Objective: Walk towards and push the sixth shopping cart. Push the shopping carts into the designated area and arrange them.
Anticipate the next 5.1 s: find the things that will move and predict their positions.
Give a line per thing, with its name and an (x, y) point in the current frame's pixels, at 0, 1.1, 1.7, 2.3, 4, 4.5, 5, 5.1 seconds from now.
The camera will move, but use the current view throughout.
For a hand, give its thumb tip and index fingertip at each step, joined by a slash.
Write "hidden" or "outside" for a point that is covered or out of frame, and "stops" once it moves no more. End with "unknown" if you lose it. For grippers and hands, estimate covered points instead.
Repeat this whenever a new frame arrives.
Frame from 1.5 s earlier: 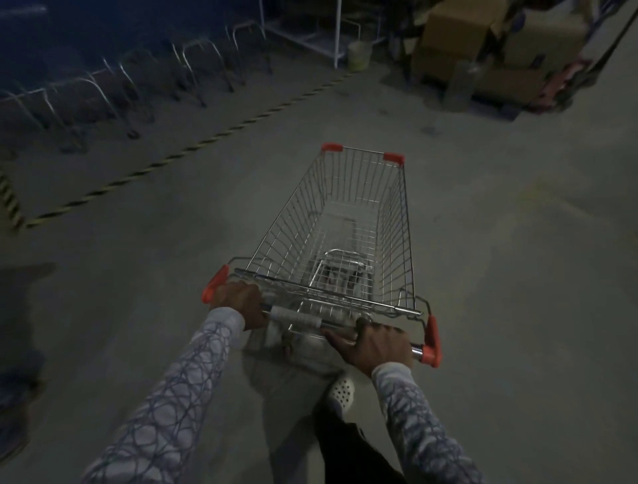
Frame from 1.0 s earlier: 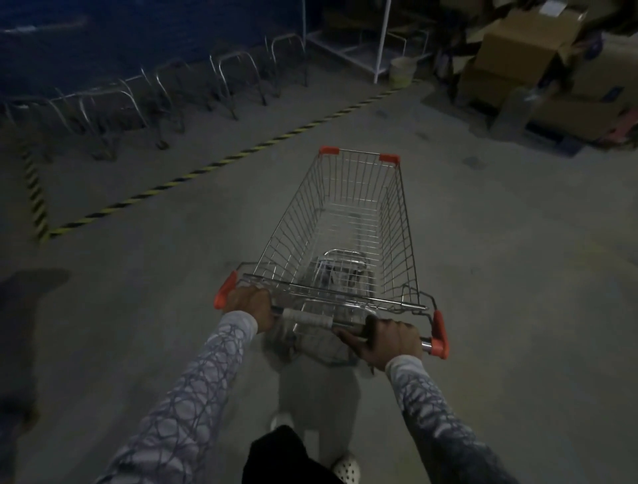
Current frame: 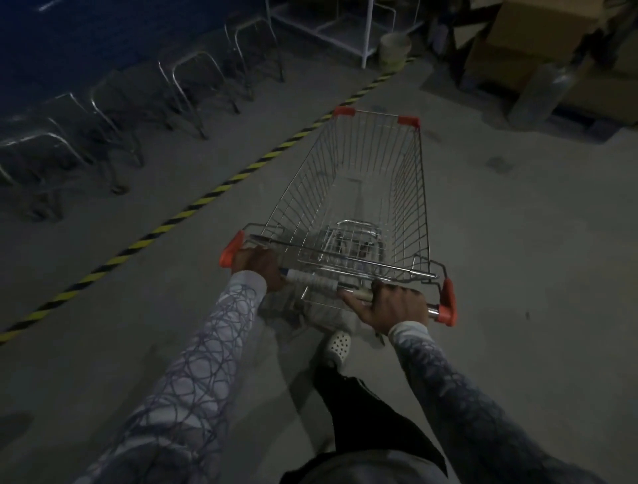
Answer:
wire shopping cart with red corners: (354, 205) (285, 26) outside outside hidden outside stops
left hand: (283, 276)/(270, 264) (249, 93)/(244, 88) (259, 33)/(254, 33) outside unknown
right hand: (342, 297)/(377, 295) (275, 83)/(300, 97) (278, 23)/(297, 35) outside unknown

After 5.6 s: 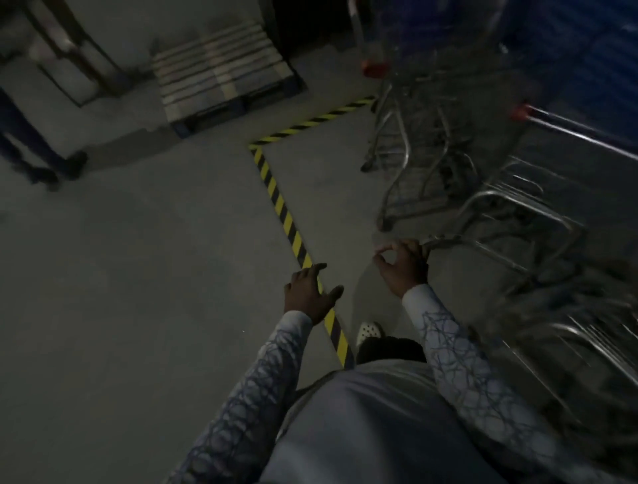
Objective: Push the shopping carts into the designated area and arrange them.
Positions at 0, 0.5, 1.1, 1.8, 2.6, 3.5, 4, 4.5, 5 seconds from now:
wire shopping cart with red corners: hidden hidden (431, 22) (431, 22) (431, 22) (434, 15) (446, 23) (466, 10) outside
left hand: (342, 285)/(325, 265) (293, 188)/(278, 180) (284, 82)/(281, 82) (296, 2)/(294, 2) outside outside outside outside outside
right hand: (376, 256)/(378, 256) (296, 186)/(299, 185) (281, 72)/(286, 82) outside outside outside outside outside outside

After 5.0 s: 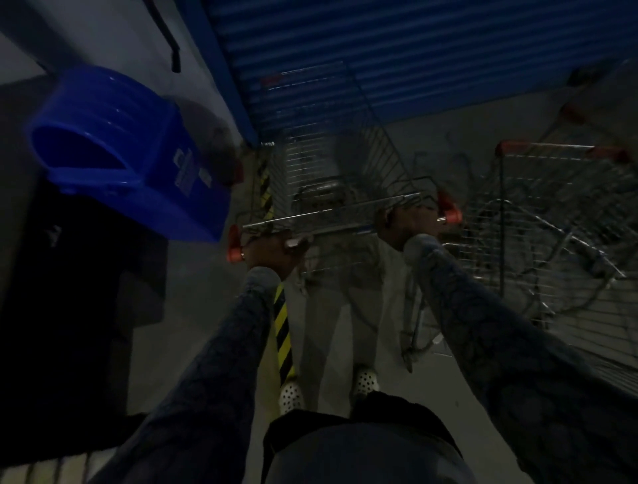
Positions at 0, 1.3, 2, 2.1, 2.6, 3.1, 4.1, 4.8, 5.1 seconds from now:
wire shopping cart with red corners: (331, 170) (331, 191) (337, 252) (338, 264) (343, 326) (374, 417) outside (359, 391) (340, 325)
left hand: (315, 238)/(292, 240) (315, 294)/(292, 297) (312, 453)/(279, 424) outside/(276, 453) outside outside outside outside outside
right hand: (377, 212)/(398, 222) (389, 271)/(409, 282) (399, 412)/(424, 416) (405, 447)/(432, 439) outside outside outside outside outside

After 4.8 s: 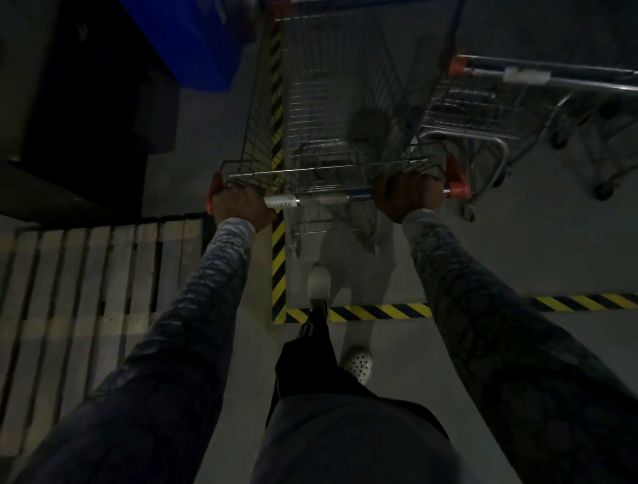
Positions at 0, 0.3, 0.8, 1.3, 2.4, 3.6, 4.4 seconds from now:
wire shopping cart with red corners: (334, 115) (327, 81) (341, 74) (338, 123) (339, 179) (337, 198) (325, 201)
left hand: (273, 204)/(255, 210) (262, 134)/(249, 131) (271, 129)/(254, 127) (275, 235)/(258, 234) (274, 343)/(257, 341) (279, 368)/(258, 362) (405, 387)/(384, 356)
right hand: (378, 183)/(389, 190) (359, 106)/(378, 120) (372, 100)/(390, 116) (389, 200)/(408, 218) (397, 314)/(412, 314) (403, 344)/(421, 365) (504, 359)/(491, 367)

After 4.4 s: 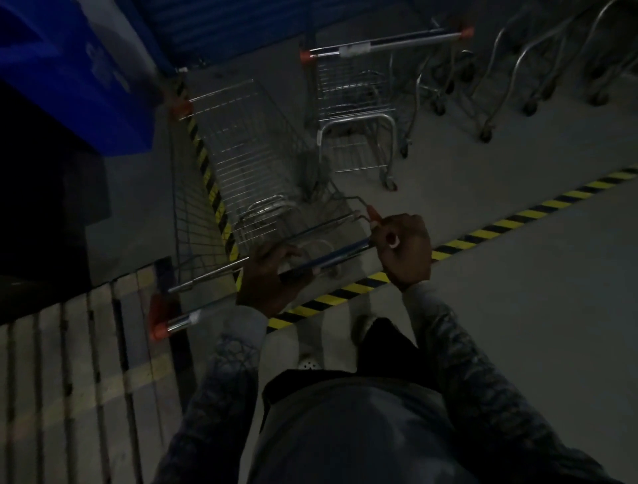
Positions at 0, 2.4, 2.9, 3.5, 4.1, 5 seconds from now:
wire shopping cart with red corners: (249, 195) (230, 203) stops
wire shopping cart with red corners: (364, 70) (357, 15) (373, 49) (404, 81) (416, 113) (419, 124)
left hand: (313, 268)/(299, 260) (369, 45)/(357, 52) (398, 93)/(377, 94) (432, 138)/(411, 139) (442, 192)/(426, 194) (419, 225)/(407, 188)

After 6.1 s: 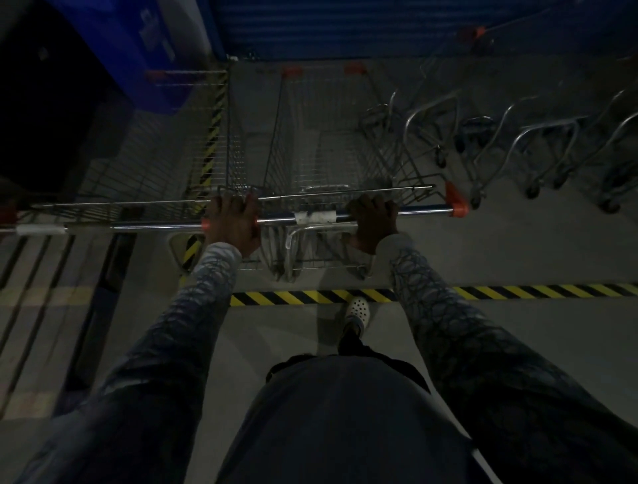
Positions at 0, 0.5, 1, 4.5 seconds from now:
left hand: (251, 235)/(246, 199) (272, 241)/(269, 203) (256, 235)/(249, 208) (259, 226)/(269, 229)
right hand: (344, 240)/(352, 213) (346, 237)/(355, 214) (346, 226)/(356, 208) (418, 208)/(425, 208)

